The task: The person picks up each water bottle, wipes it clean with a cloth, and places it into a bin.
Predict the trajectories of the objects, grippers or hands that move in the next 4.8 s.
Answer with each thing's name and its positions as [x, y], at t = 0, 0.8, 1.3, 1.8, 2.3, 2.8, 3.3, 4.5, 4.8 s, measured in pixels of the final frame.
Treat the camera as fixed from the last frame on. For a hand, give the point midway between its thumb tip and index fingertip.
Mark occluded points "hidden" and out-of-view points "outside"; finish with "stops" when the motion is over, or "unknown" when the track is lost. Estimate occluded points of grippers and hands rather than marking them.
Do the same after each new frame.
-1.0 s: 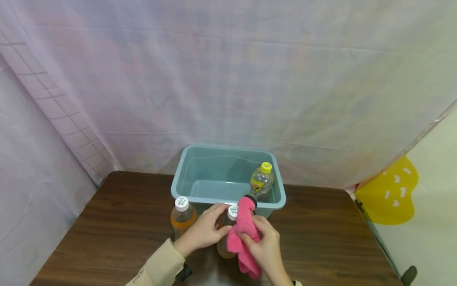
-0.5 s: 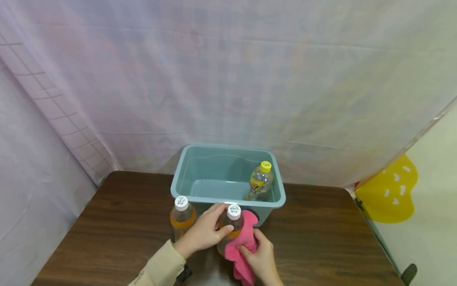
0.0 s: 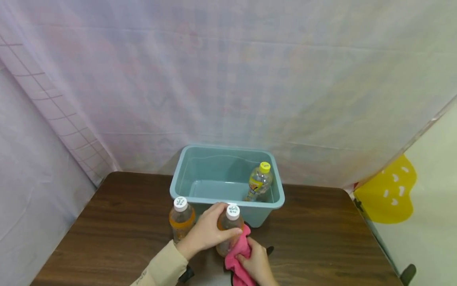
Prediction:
pink cleaning cloth: [239, 257] [252, 247] [247, 237] [244, 236] [240, 253] [239, 258] [244, 244] [240, 249] [239, 257]
right hand: [245, 246] [256, 240] [251, 227] [247, 228] [246, 246] [246, 249] [248, 237] [246, 240] [246, 247]

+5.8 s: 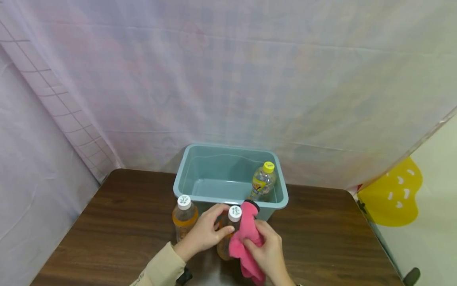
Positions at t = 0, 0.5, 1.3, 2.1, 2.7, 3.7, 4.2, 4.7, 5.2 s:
pink cleaning cloth: [246, 240] [245, 238] [241, 257] [247, 254] [261, 240] [249, 240] [243, 257] [243, 253] [248, 239]
right hand: [250, 229] [250, 226] [248, 249] [252, 246] [264, 231] [252, 235] [250, 247] [249, 245] [253, 229]

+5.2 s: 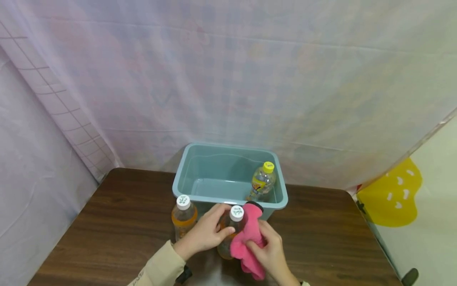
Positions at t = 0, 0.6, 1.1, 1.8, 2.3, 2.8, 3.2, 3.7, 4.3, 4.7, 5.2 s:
pink cleaning cloth: [248, 239] [247, 230] [247, 240] [242, 257] [245, 247] [247, 234] [247, 235] [244, 250] [244, 256] [272, 251] [287, 257]
right hand: [252, 229] [250, 219] [252, 233] [248, 247] [248, 239] [249, 224] [250, 226] [248, 242] [249, 246] [278, 246] [292, 253]

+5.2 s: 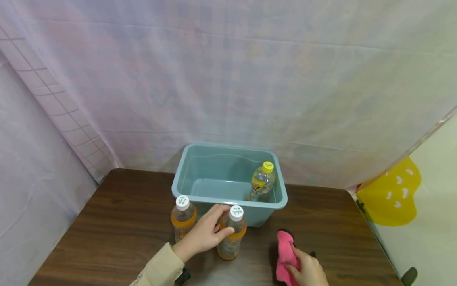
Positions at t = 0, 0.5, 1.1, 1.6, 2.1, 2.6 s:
right hand: [292, 252] [284, 256] [288, 246] [294, 218] [282, 205] [281, 205]

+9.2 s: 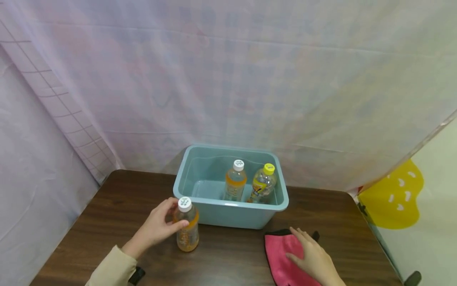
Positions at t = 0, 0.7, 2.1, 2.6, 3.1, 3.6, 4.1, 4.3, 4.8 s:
pink cleaning cloth: [291, 259] [291, 259] [285, 259] [275, 254] [239, 246] [209, 234] [197, 232] [197, 233] [198, 242]
right hand: [292, 239] [287, 255] [288, 259] [285, 251] [245, 237] [216, 222] [203, 220] [203, 223] [206, 234]

